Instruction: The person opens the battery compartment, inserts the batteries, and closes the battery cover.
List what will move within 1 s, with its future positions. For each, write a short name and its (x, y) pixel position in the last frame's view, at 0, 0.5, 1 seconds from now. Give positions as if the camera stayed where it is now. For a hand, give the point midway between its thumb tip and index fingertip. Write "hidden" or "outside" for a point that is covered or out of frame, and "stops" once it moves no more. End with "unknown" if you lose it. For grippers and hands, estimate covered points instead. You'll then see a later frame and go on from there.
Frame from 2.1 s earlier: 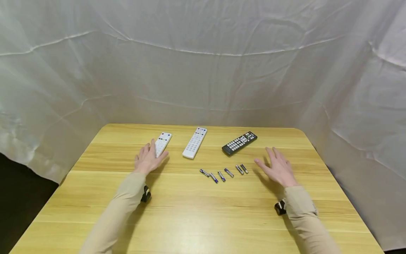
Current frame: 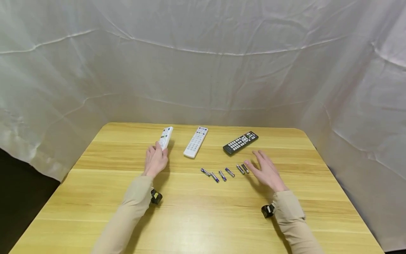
white remote control: (164, 143) (171, 142) (176, 147)
left hand: (162, 145) (171, 144) (176, 144)

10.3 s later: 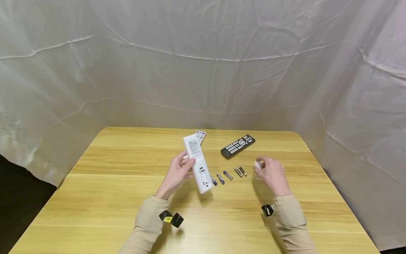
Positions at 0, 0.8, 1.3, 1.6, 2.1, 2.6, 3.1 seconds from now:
white remote control: (198, 163) (194, 161) (192, 160) stops
white battery cover: (258, 168) (266, 177) (265, 182) (265, 184) (265, 184) (264, 184) hidden
left hand: (195, 155) (191, 153) (189, 153) stops
right hand: (257, 164) (266, 172) (265, 178) (263, 179) (263, 179) (261, 173) (242, 169)

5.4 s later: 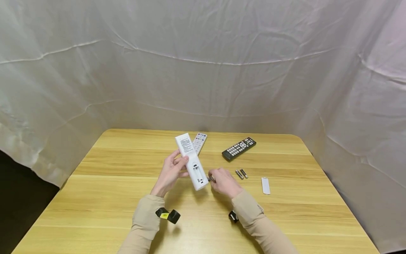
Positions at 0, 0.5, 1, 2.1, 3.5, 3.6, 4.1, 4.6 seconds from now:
blue and silver battery: (213, 180) (213, 175) (210, 168) (203, 169) (200, 172) stops
right hand: (212, 181) (211, 175) (210, 169) (207, 173) (202, 179) stops

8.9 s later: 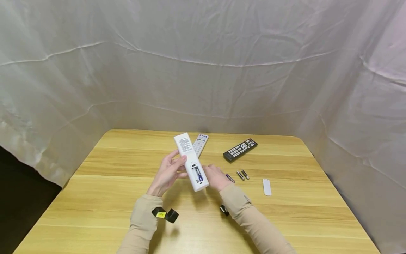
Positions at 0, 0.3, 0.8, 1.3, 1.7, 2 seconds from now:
blue and silver battery: hidden hidden hidden (208, 176) (212, 172) (213, 168)
right hand: (203, 176) (202, 177) (202, 177) (206, 176) (211, 172) (213, 169)

